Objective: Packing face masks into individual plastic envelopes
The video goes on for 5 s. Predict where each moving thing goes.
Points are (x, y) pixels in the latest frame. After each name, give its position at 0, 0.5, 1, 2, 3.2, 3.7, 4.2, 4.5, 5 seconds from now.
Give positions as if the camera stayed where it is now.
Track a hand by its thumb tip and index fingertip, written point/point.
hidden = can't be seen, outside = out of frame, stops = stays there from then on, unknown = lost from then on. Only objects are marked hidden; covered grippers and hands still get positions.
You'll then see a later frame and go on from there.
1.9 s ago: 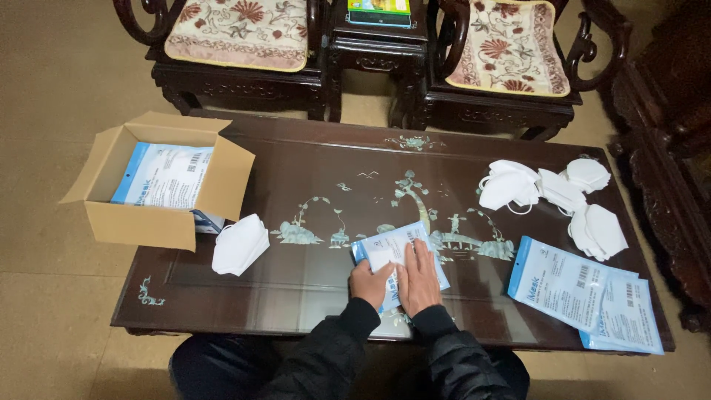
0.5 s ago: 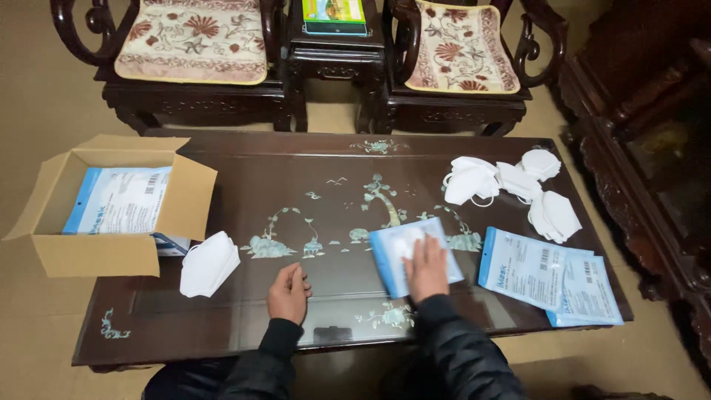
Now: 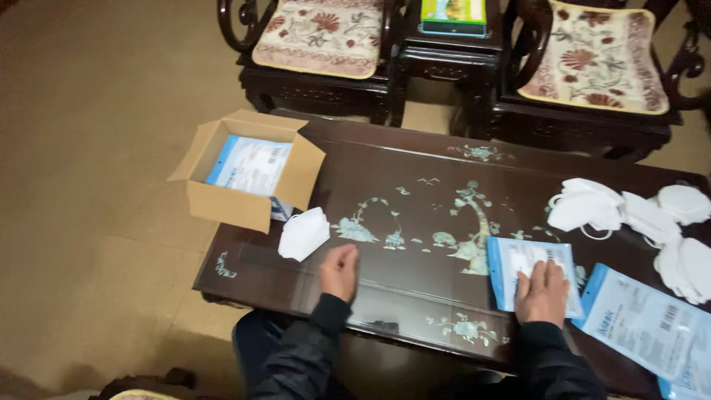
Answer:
blue and white plastic mask envelope: (534, 277) (533, 276) (535, 276) (535, 275) (532, 276) (532, 276) (532, 276) (535, 275) (468, 270)
white folded face mask: (303, 234) (305, 232) (305, 231) (422, 255) (415, 276) (415, 267) (418, 268) (418, 268) (427, 277)
left hand: (353, 254)/(354, 249) (300, 249)/(281, 234) (301, 249)/(287, 238) (407, 260)/(406, 256) (413, 277)/(415, 269) (416, 259)/(411, 257) (415, 260)/(411, 257) (414, 261)/(411, 258) (422, 274)/(420, 276)
right hand: (522, 275)/(540, 263) (522, 275)/(540, 262) (523, 275)/(540, 262) (520, 275)/(554, 263) (443, 263)/(433, 262) (434, 266)/(440, 262) (490, 277)/(511, 270) (501, 277)/(512, 281) (449, 280)/(453, 282)

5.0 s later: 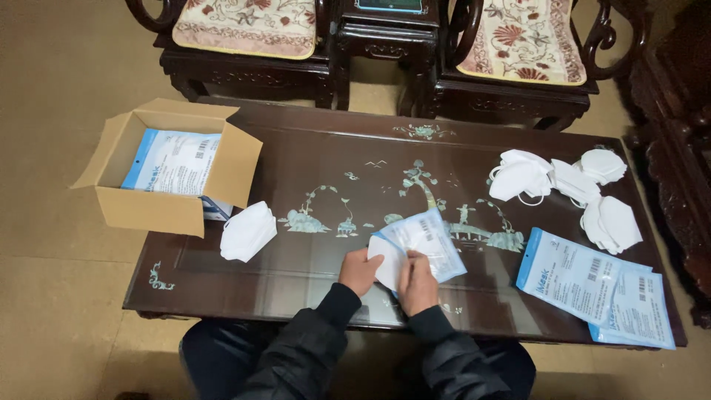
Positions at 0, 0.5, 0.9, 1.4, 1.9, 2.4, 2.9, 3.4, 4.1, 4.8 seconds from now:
blue and white plastic mask envelope: (422, 249) (402, 257) (403, 257) (402, 257) (403, 258) (402, 259) (473, 247) (482, 248) stops
left hand: (380, 258)/(378, 260) (375, 238)/(374, 246) (401, 253)/(390, 256) (395, 253)/(388, 254) (392, 253)/(388, 256) (372, 250)/(365, 247) (343, 252)/(342, 246) (242, 236)/(218, 228) (244, 244)/(223, 230) (246, 243)/(236, 244)
right hand: (405, 261)/(409, 262) (404, 257)/(416, 233) (402, 258)/(415, 233) (400, 260)/(407, 235) (396, 263)/(404, 237) (389, 264)/(401, 238) (465, 247)/(475, 229) (476, 248)/(484, 233) (476, 248)/(484, 233) (470, 247)/(482, 231)

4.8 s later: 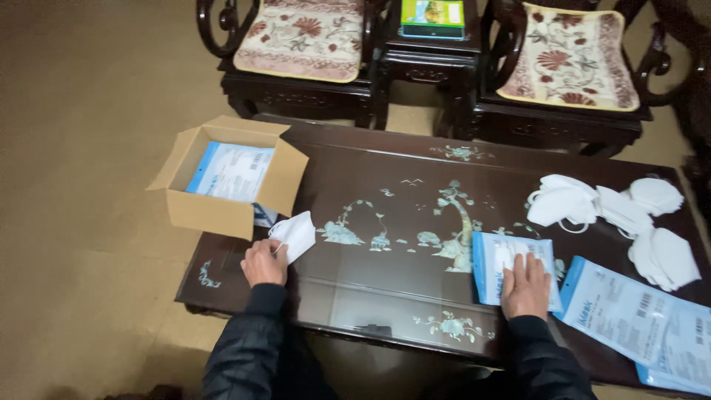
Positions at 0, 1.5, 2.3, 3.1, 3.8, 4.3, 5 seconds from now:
blue and white plastic mask envelope: (515, 271) (514, 272) (514, 272) (513, 272) (433, 274) stops
white folded face mask: (292, 236) (412, 259) (406, 276) (409, 274) (401, 274) hidden hidden
left hand: (287, 248)/(278, 249) (404, 268)/(405, 272) (370, 246)/(398, 254) (405, 264)/(403, 261) (398, 259)/(393, 264) (434, 267)/(417, 268) (424, 268)/(420, 267)
right hand: (504, 269)/(518, 255) (415, 275)/(417, 279) (420, 274)/(423, 269) (483, 273)/(492, 272) (424, 281)/(433, 276) (431, 276)/(446, 252) (429, 277)/(439, 252)

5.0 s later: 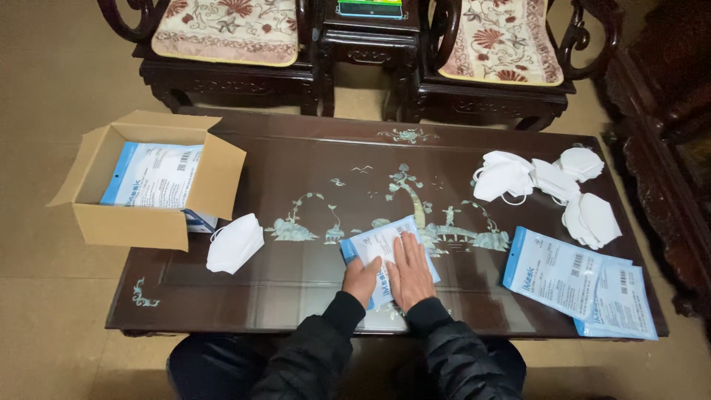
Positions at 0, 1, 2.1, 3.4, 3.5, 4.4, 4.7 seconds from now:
blue and white plastic mask envelope: (390, 260) (461, 247) (471, 248) stops
white folded face mask: (235, 243) (235, 243) (309, 248) (366, 247) (365, 246) (361, 257) (364, 258)
left hand: (382, 256)/(378, 254) (328, 258)/(329, 250) (294, 251)/(290, 244) (361, 257)/(362, 257) (361, 258)/(362, 257) (361, 250)/(354, 246) (361, 251)/(355, 248)
right hand: (388, 264)/(395, 238) (453, 249)/(466, 231) (463, 247)/(476, 232) (374, 259)/(373, 263) (375, 259)/(374, 262) (428, 240)/(437, 233) (434, 252)/(455, 238)

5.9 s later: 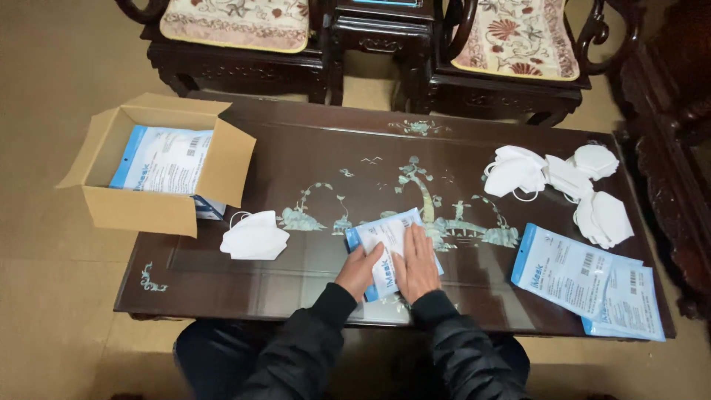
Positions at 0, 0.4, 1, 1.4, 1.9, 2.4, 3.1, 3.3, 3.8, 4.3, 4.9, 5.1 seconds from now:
blue and white plastic mask envelope: (394, 252) (395, 250) (393, 252) (458, 241) (483, 240) stops
white folded face mask: (254, 240) (254, 240) (254, 240) (254, 240) (254, 240) (258, 239) (373, 239) (374, 238) (378, 232) (377, 232) (368, 249) (370, 248)
left hand: (395, 236)/(386, 237) (385, 248)/(375, 252) (360, 244)/(352, 243) (342, 248)/(340, 243) (276, 239)/(272, 227) (244, 249)/(231, 225) (358, 244)/(357, 239) (357, 241)/(357, 240) (370, 244)/(362, 243) (369, 247)/(369, 242) (368, 239)/(364, 239) (369, 237)/(364, 237)
right hand: (394, 255)/(408, 229) (389, 259)/(398, 232) (381, 259)/(394, 233) (453, 245)/(459, 224) (475, 240)/(486, 224) (476, 239)/(486, 224) (475, 241)/(488, 226) (474, 243)/(498, 228) (382, 242)/(382, 245) (385, 250)/(383, 248) (389, 248)/(390, 243) (439, 233)/(444, 227)

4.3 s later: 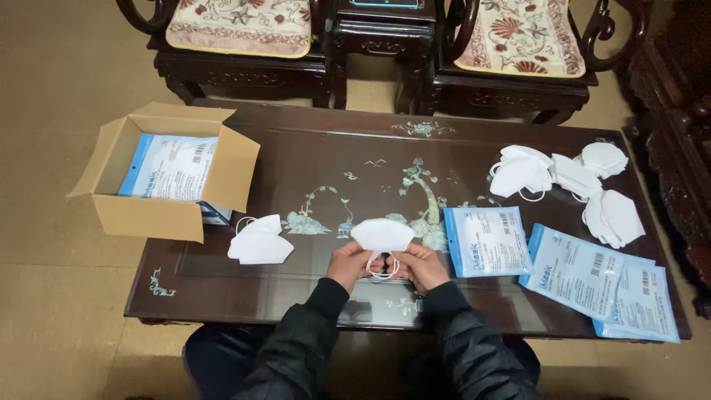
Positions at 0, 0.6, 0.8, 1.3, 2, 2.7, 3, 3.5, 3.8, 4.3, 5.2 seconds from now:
blue and white plastic mask envelope: (487, 241) (487, 241) (487, 241) (489, 241) (404, 255) (407, 254) (408, 255) (407, 256) (406, 259) (491, 243) (492, 243)
white folded face mask: (382, 236) (374, 252) (376, 251) (379, 255) (367, 257) hidden hidden hidden hidden hidden hidden
left hand: (375, 250)/(375, 245) (373, 243)/(370, 243) (374, 240)/(370, 241) (374, 245)/(372, 244) (365, 246)/(364, 249) (401, 255)/(391, 257) (396, 251)/(390, 253) (390, 257)/(385, 259) (358, 246)/(349, 240) (350, 251)/(348, 244) (249, 253)/(244, 247)
right hand: (391, 253)/(388, 251) (395, 251)/(396, 245) (445, 235)/(450, 229) (466, 245)/(472, 244) (394, 256)/(401, 250) (405, 256)/(414, 230) (403, 257)/(410, 231) (398, 258)/(407, 233) (392, 258)/(406, 232) (481, 240)/(491, 224) (480, 243)/(492, 226)

